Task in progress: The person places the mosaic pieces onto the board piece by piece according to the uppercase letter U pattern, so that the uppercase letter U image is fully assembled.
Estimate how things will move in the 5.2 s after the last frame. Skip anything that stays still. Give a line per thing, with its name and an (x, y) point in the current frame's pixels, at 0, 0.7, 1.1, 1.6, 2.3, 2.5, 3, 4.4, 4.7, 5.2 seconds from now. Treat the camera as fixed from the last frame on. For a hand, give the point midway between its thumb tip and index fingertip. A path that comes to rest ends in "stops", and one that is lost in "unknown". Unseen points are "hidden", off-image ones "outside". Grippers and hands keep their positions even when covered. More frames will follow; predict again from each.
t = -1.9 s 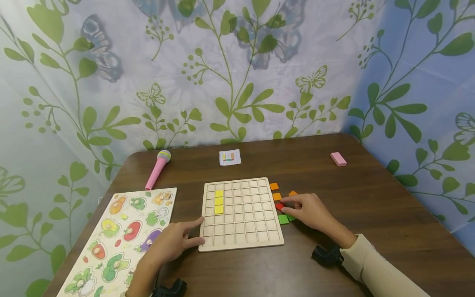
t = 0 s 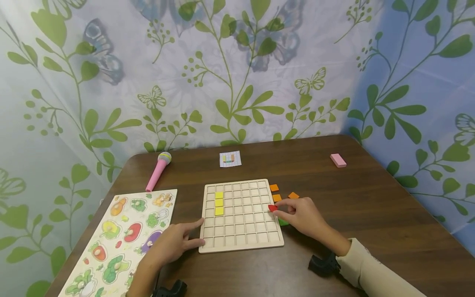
red quarter-circle mosaic piece: (272, 208) (258, 210) (248, 212) (239, 215) (224, 220) (222, 220) stops
right hand: (277, 212) (262, 213) (252, 214) (242, 217) (228, 222) (225, 222) (223, 222) (222, 221) (223, 221) (229, 223)

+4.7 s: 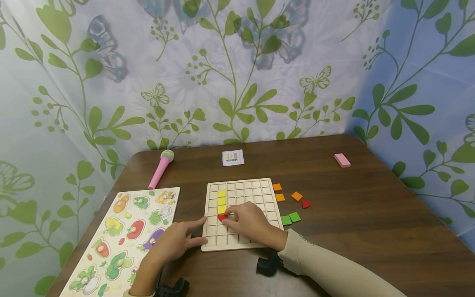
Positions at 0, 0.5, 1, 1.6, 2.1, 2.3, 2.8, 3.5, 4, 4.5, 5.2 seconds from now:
green square mosaic piece: (295, 217) (295, 217) (295, 217) (295, 217) (295, 217) (295, 217) (294, 218) (294, 219) (294, 217) (283, 217) (273, 222)
right hand: (226, 220) (231, 222) (253, 226) (287, 214) (303, 217) (303, 218) (302, 220) (302, 221) (301, 220) (290, 221) (281, 225)

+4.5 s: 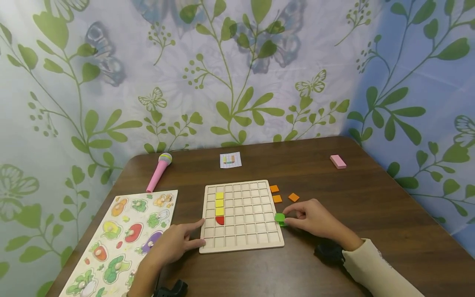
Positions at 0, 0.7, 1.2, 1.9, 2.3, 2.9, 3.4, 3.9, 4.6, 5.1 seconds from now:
green square mosaic piece: (280, 217) (270, 222) (266, 217) (251, 218) (247, 219) (237, 220) (232, 220) stops
right hand: (287, 221) (277, 225) (273, 219) (258, 220) (254, 221) (243, 221) (238, 222) stops

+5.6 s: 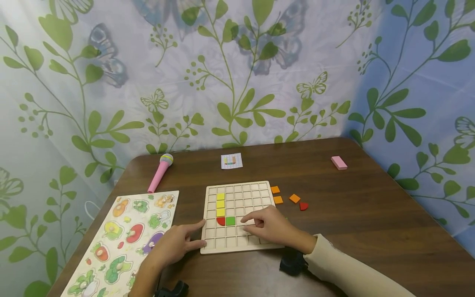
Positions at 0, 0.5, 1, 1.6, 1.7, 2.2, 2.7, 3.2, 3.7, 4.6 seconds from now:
green square mosaic piece: (285, 222) (285, 222) (285, 222) (285, 222) (285, 222) (284, 223) (284, 222) (284, 220) (284, 219) (273, 220)
right hand: (245, 228) (267, 223) (283, 224) (292, 224) (291, 224) (290, 225) (291, 225) (291, 224) (291, 223) (280, 223)

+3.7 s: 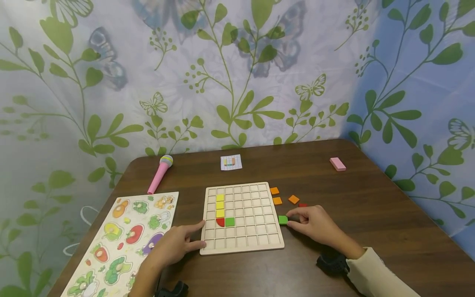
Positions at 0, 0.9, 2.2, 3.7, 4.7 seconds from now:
green square mosaic piece: (283, 219) (272, 221) (254, 220) (239, 221) (239, 221)
right hand: (290, 223) (279, 223) (260, 222) (245, 222) (248, 220)

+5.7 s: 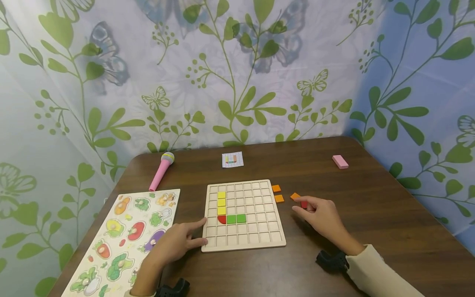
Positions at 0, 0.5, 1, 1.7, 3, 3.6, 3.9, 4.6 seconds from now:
red quarter-circle mosaic piece: (304, 205) (305, 204) (305, 204) (305, 204) (293, 206) (283, 209) (278, 211) (266, 216)
right hand: (297, 207) (310, 205) (308, 206) (309, 206) (298, 208) (288, 211) (281, 213) (269, 219)

